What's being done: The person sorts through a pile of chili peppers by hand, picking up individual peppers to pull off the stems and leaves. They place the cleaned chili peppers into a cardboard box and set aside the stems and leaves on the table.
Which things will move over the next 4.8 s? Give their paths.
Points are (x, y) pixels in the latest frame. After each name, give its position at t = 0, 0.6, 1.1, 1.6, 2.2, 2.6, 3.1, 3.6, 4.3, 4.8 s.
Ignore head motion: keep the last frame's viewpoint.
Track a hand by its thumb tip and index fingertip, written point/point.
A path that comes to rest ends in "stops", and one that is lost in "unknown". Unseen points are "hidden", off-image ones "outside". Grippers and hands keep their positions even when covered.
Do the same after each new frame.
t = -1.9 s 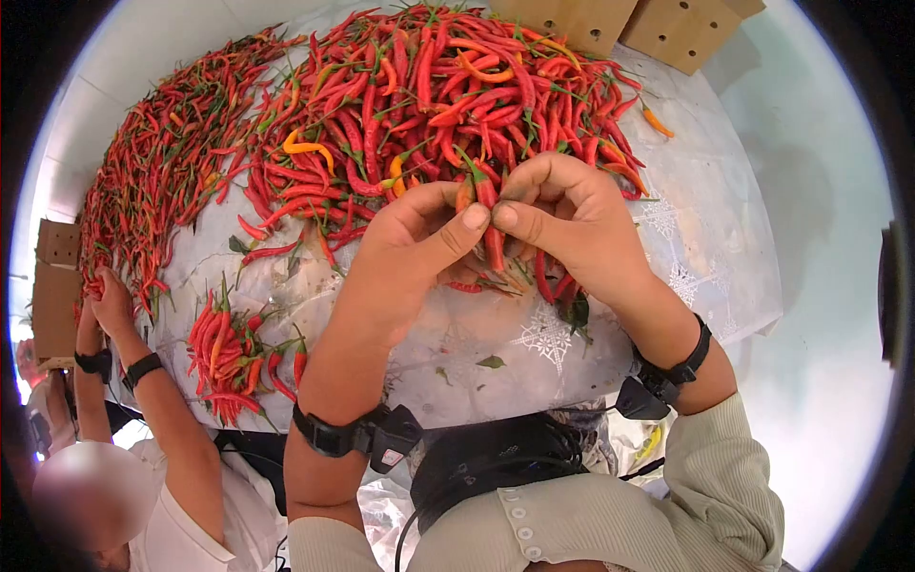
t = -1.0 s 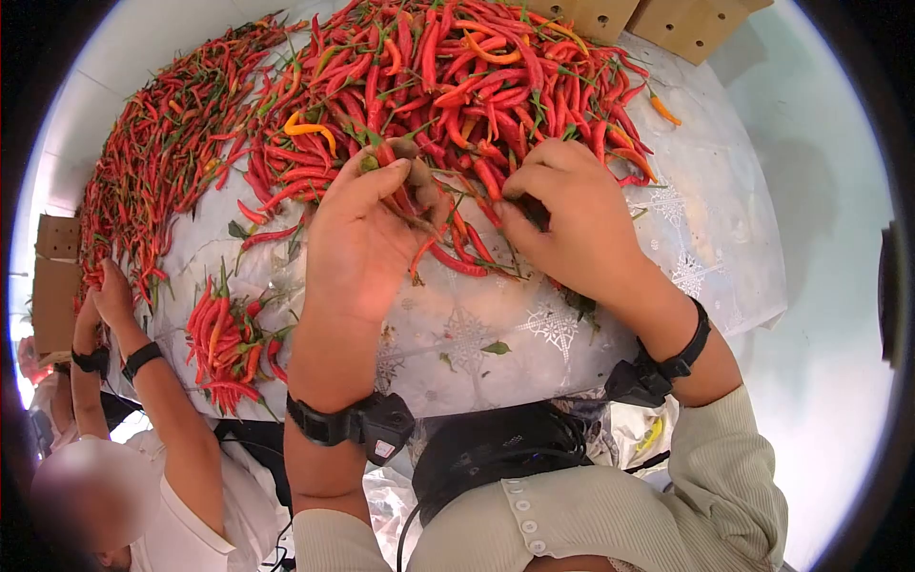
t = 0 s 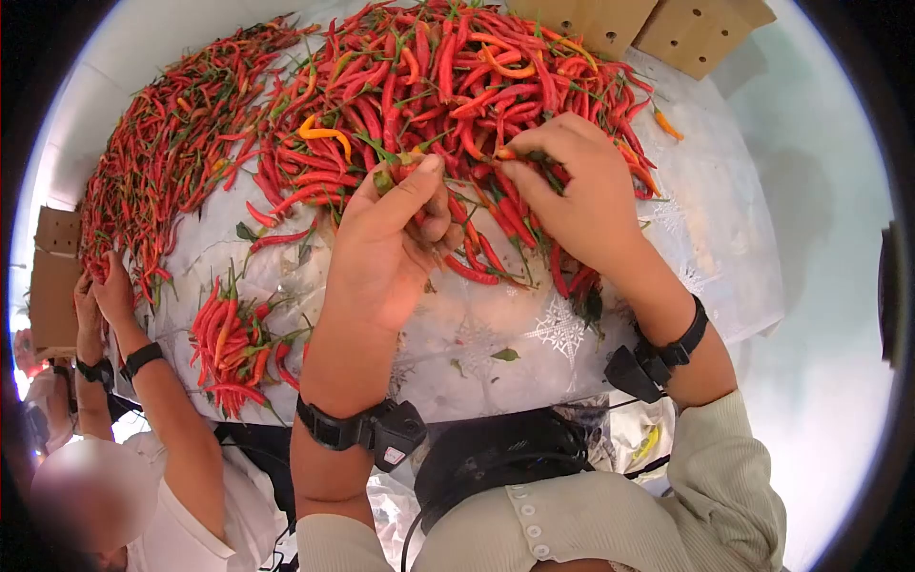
bunch of chili peppers: (410, 186) (451, 199) (461, 210) (441, 202) (424, 204) (453, 215) (448, 213) (418, 201) (449, 214) (427, 205)
small orange chili pepper: (508, 153) (509, 183) (513, 190) (464, 171) (437, 171) hidden hidden hidden hidden hidden
orange-green chili pepper: hidden hidden hidden hidden (524, 175) (484, 230) (474, 206) hidden hidden hidden
red chili pepper: hidden hidden hidden hidden hidden hidden hidden (499, 208) (520, 207) (448, 176)
left hand: (420, 163)/(429, 172) (481, 192)/(478, 181) (498, 210)/(497, 191) (460, 189)/(463, 173) (445, 174)/(439, 177) (477, 188)/(487, 190) (471, 187)/(480, 183) (427, 164)/(437, 167) (477, 184)/(489, 183) (443, 180)/(450, 164)
right hand: (516, 171)/(523, 151) (519, 192)/(511, 166) (524, 200)/(521, 187) (525, 225)/(541, 195) (551, 193)/(559, 178) (524, 211)/(513, 188) (529, 187)/(532, 166) (529, 231)/(534, 202) (531, 218)/(525, 190) (545, 195)/(542, 171)

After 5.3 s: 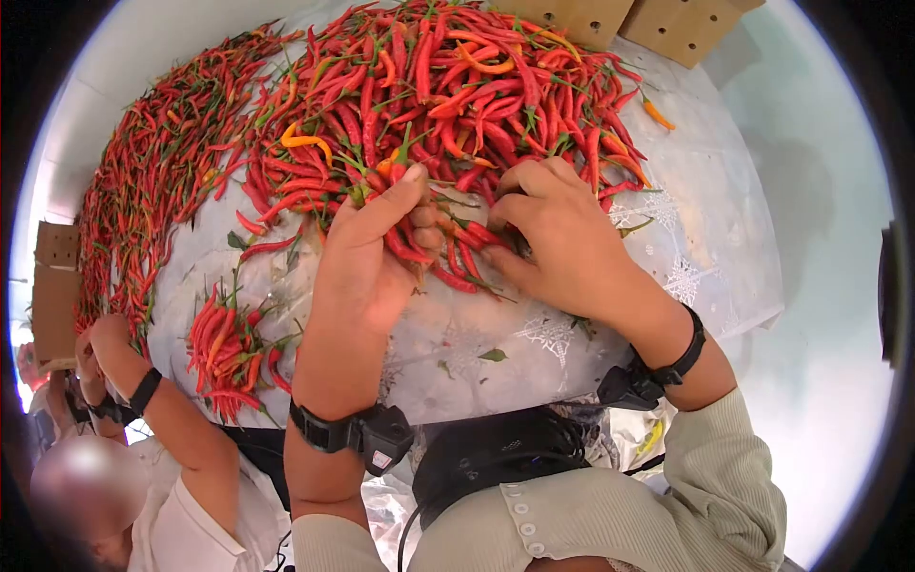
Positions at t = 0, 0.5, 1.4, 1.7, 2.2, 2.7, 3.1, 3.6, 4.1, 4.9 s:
bunch of chili peppers: (395, 207) (386, 206) (399, 223) (438, 234) (371, 205) (384, 205) (366, 202) (352, 203) (353, 215) (370, 218)
plump red chili pepper: hidden hidden (538, 181) (496, 201) (364, 162) (384, 177) (362, 173) (352, 172) (345, 168) (366, 170)
red-orange chili pepper: hidden hidden hidden hidden (469, 245) (470, 182) hidden hidden hidden hidden
curved red chili pepper: (453, 280) (453, 280) (453, 280) (453, 280) (453, 280) (453, 280) (453, 280) (453, 280) (453, 280) (454, 205)
left hand: (405, 176)/(418, 171) (386, 170)/(398, 163) (416, 176)/(423, 184) (469, 202)/(476, 194) (385, 177)/(383, 156) (420, 190)/(406, 160) (402, 177)/(386, 175) (388, 178)/(371, 173) (377, 170)/(370, 171) (399, 180)/(395, 174)
right hand: (506, 254)/(506, 223) (510, 255)/(515, 229) (535, 179)/(520, 158) (483, 241)/(505, 174) (498, 258)/(497, 238) (506, 224)/(515, 191) unknown

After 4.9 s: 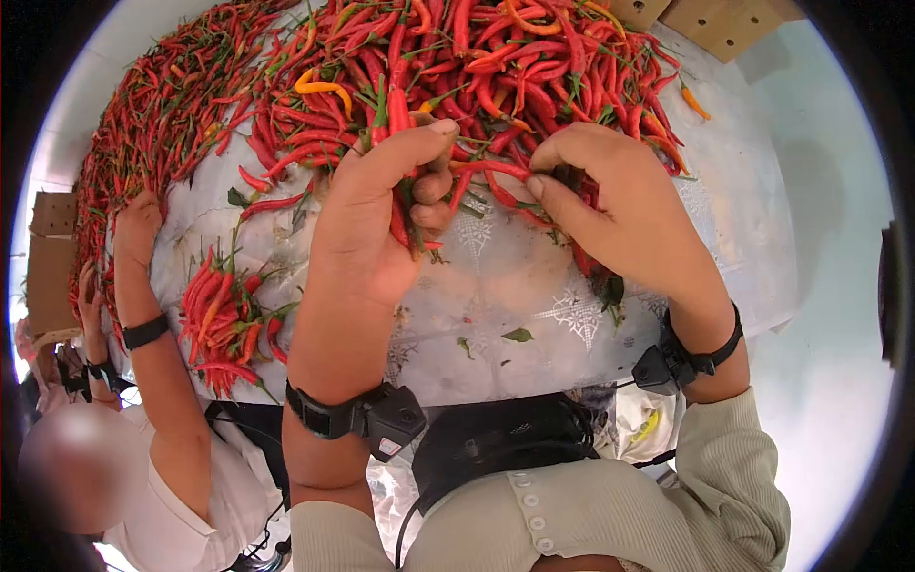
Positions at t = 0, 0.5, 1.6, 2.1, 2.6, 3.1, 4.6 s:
bunch of chili peppers: (399, 172) (444, 177) (405, 167) (373, 158) (362, 162) (441, 172) (400, 159)
plump red chili pepper: (399, 116) (460, 136) (400, 115) (349, 108) (343, 109) (439, 125) hidden
curved red chili pepper: (492, 167) (500, 208) (433, 186) hidden hidden hidden hidden
slender orange-red chili pepper: hidden hidden (496, 180) (402, 170) (398, 176) hidden hidden
left hand: (437, 130)/(432, 124) (498, 150)/(485, 153) (420, 122)/(440, 110) (376, 117)/(396, 96) (366, 105)/(387, 95) (462, 126)/(472, 129) (378, 109)/(401, 99)
right hand: (544, 187)/(554, 175) (544, 168)/(533, 154) (541, 155)/(531, 135) (521, 181)/(526, 130) (503, 220)/(493, 196) (547, 176)/(543, 160) (523, 169)/(532, 161)

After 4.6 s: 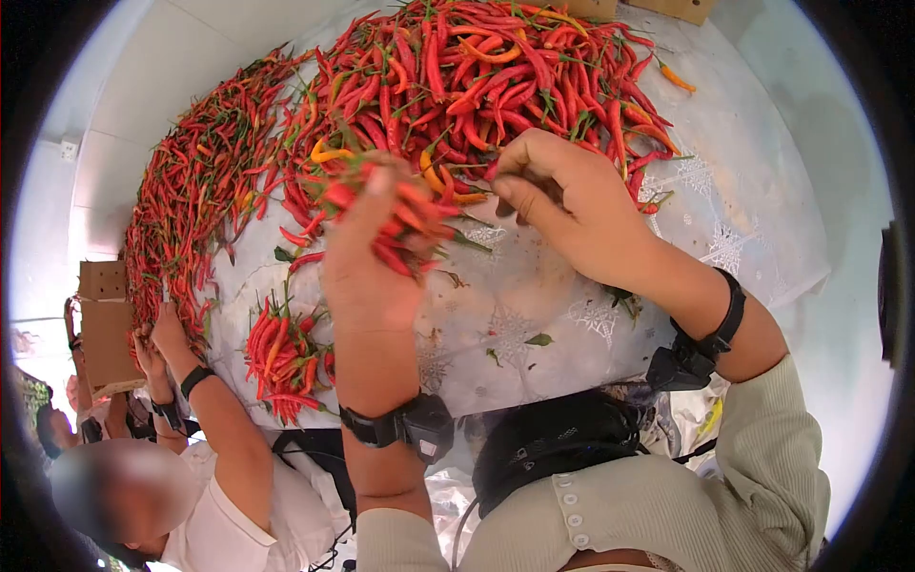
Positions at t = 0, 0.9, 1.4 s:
bunch of chili peppers: (393, 212) (393, 204) (412, 211)
long curved red chili pepper: (493, 172) (458, 231) (432, 247)
left hand: (366, 177)/(383, 165) (428, 176)/(410, 163) (434, 192)/(432, 174)
right hand: (500, 195)/(508, 185) (509, 202)/(507, 180) (526, 171)/(539, 150)

